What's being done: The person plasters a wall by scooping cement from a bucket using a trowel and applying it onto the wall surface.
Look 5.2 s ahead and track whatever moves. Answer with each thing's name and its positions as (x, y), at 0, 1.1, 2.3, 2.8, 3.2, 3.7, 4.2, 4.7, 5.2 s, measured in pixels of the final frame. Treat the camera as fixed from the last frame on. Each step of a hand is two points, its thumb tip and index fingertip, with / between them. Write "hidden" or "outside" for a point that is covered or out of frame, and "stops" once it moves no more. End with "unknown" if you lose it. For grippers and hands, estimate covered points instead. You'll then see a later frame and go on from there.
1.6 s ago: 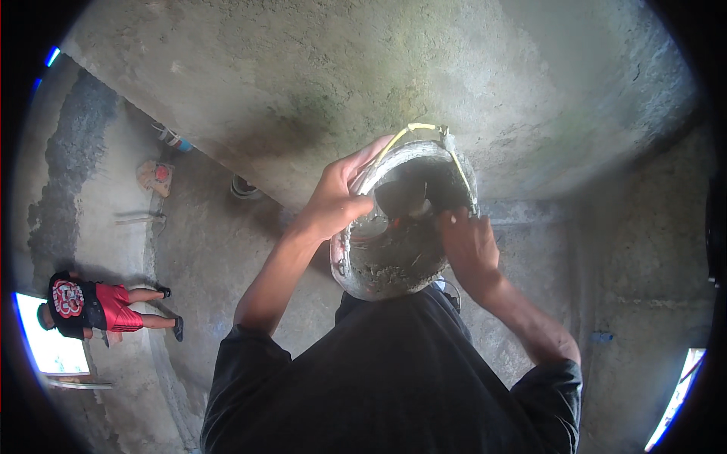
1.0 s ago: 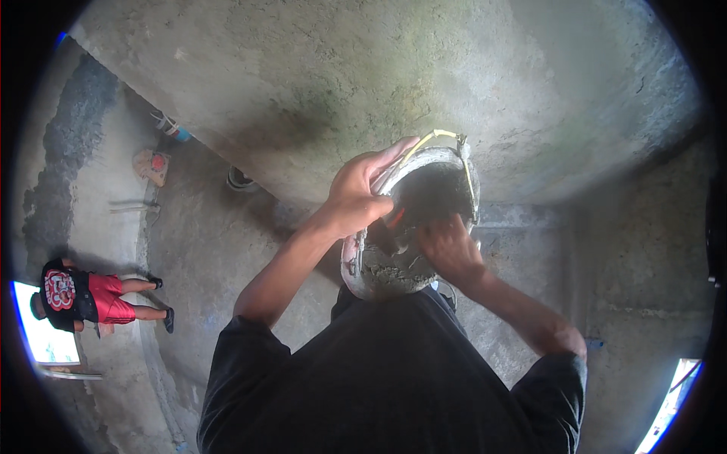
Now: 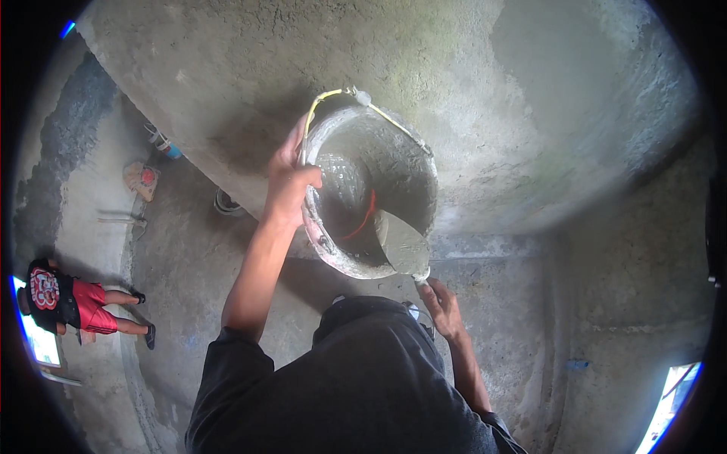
pink cement bucket with yellow handle: (368, 188) (312, 217) (309, 218) (315, 218) (311, 219) (316, 218) (316, 220) (308, 219) (301, 224)
metal trowel: (406, 250) outside outside outside outside outside outside outside outside
left hand: (318, 176)/(317, 113) (293, 204)/(274, 172) (286, 212)/(267, 180) (290, 214)/(271, 183) (285, 222)/(270, 192) (287, 218)/(274, 188) (292, 214)/(270, 193) (285, 218)/(269, 185) (281, 217)/(269, 181)
right hand: (425, 287)/(424, 280) (531, 60)/(527, 47) outside (469, 22)/outside outside (484, 22)/outside outside (466, 10)/outside (443, 5)/outside

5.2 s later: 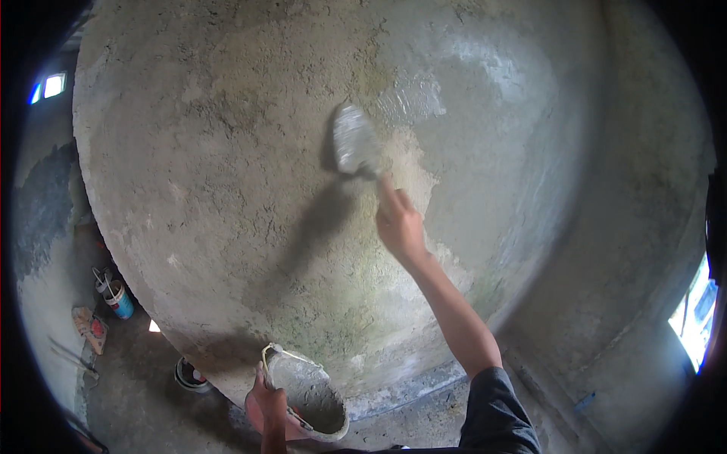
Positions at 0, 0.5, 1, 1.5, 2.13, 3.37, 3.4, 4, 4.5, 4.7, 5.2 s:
pink cement bucket with yellow handle: (299, 398) (314, 403) (322, 401) (303, 397) (342, 389) (342, 404) (342, 405) (324, 382) (316, 374) (310, 382) (307, 386)
metal trowel: (358, 148) (354, 123) (371, 122) (391, 94) (385, 382) hidden hidden (355, 384) (362, 402) (356, 403) (364, 361)
left hand: (279, 395)/(258, 364) (293, 401)/(270, 372) (296, 400)/(270, 370) (283, 396)/(257, 364) (311, 382)/(304, 341) (332, 398)/(340, 359) (333, 398)/(340, 358) (292, 377)/(284, 335) (285, 363)/(277, 325) (280, 362)/(271, 323) (281, 370)/(265, 336)
right hand: (393, 206)/(391, 170) (392, 183)/(388, 145) (397, 182)/(404, 145) (399, 160)/(402, 122) (423, 412)/(419, 396) (360, 417)/(355, 412) (358, 418)/(353, 413) (376, 409)/(380, 397) (381, 426)/(386, 420) (379, 422)/(384, 415) (387, 401)/(386, 386)

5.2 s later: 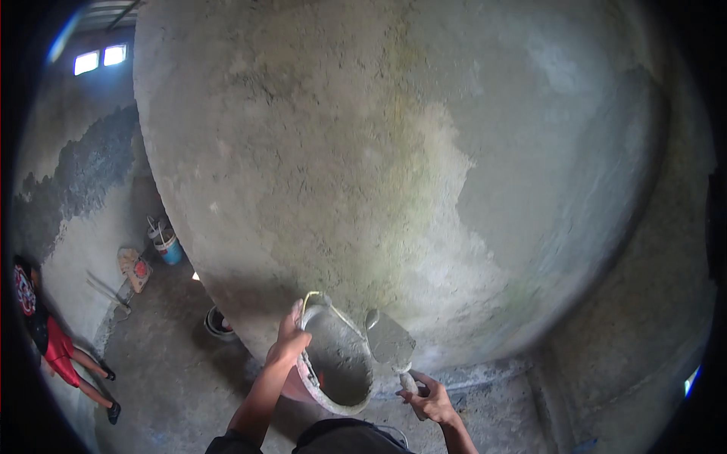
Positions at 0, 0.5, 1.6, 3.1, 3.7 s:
metal trowel: (393, 346) (409, 323) (367, 15) (428, 11) (394, 31)
left hand: (308, 337)/(302, 301) (311, 336)/(305, 301) (319, 347)/(313, 317) (314, 349)/(319, 321) (317, 351)/(322, 326)
right hand: (403, 392)/(408, 377) (409, 365)/(402, 357) (401, 65)/(404, 33) (444, 62)/(448, 33) (423, 83)/(420, 55)

